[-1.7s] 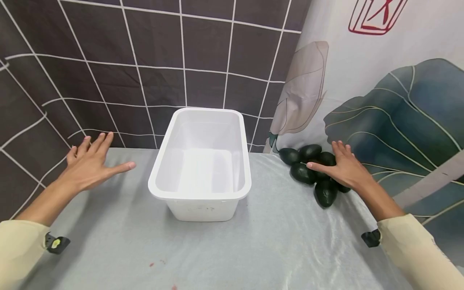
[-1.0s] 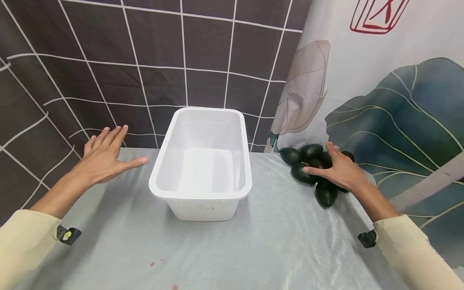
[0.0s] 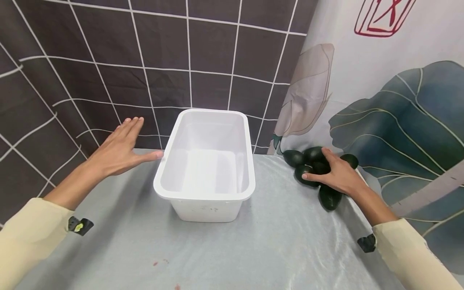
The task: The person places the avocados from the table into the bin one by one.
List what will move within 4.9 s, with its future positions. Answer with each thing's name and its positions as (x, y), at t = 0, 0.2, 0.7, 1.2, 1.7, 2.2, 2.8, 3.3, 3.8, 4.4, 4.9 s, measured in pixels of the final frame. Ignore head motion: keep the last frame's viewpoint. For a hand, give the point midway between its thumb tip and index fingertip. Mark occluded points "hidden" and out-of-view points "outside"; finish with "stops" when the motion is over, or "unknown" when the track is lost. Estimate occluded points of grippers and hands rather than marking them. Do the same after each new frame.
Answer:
dark green avocado: (307, 176) (307, 176) (307, 176) (307, 176) (307, 176) (307, 176) (307, 176) (303, 173) (303, 167) (306, 163) (305, 160)
right hand: (318, 161) (318, 162) (316, 164) (314, 168) (312, 171) (310, 173) (307, 175) (306, 173) (307, 165) (312, 161) (311, 159)

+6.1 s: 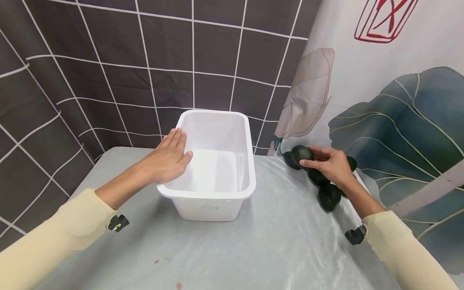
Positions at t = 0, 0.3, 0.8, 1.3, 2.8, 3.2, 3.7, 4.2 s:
dark green avocado: (302, 155) (300, 154) (294, 152) (289, 147) (274, 132) (273, 129) (269, 125) (260, 123)
right hand: (308, 154) (306, 152) (301, 150) (294, 144) (279, 130) (277, 128) (272, 124) (264, 121)

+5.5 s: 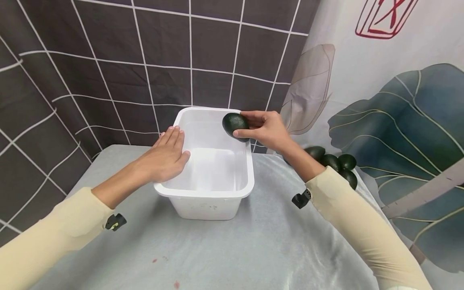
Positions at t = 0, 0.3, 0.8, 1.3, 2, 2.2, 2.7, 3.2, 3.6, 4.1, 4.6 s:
dark green avocado: (236, 126) (233, 128) (200, 190) stops
right hand: (240, 124) (238, 125) (240, 126) (248, 125) (258, 130) (260, 132) (263, 134) (267, 135) (271, 136) (275, 138) (277, 140)

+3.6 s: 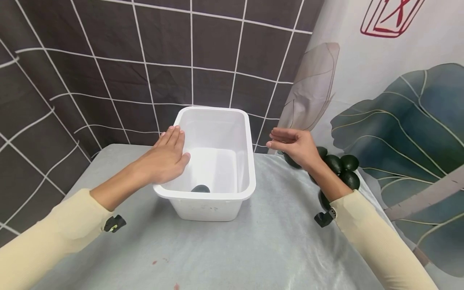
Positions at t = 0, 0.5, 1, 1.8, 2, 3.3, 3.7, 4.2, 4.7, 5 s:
right hand: (273, 137) (277, 138) (279, 140) (284, 143) (286, 144) (295, 150) (298, 152) (302, 154) (305, 156) (305, 157)

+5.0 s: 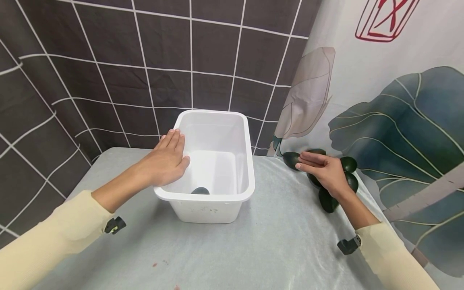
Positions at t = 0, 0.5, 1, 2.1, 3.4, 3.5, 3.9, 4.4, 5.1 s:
right hand: (304, 159) (305, 161) (308, 162) (315, 164) (326, 168) (328, 168) (333, 172) (335, 173) (340, 179)

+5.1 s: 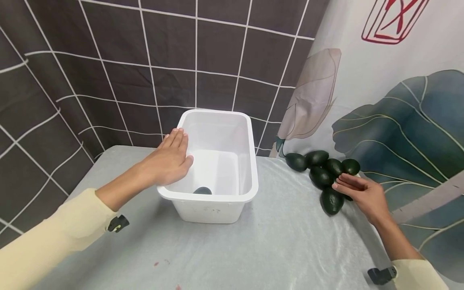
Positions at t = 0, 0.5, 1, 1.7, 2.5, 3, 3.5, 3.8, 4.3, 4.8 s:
dark green avocado: (331, 201) (331, 201) (331, 201) (331, 201) (332, 199) (333, 195) (336, 189) (336, 185) (336, 178) (325, 169)
right hand: (343, 181) (348, 184) (349, 189) (343, 195) (340, 193) (339, 189) (342, 182) (342, 177) (342, 171) (331, 162)

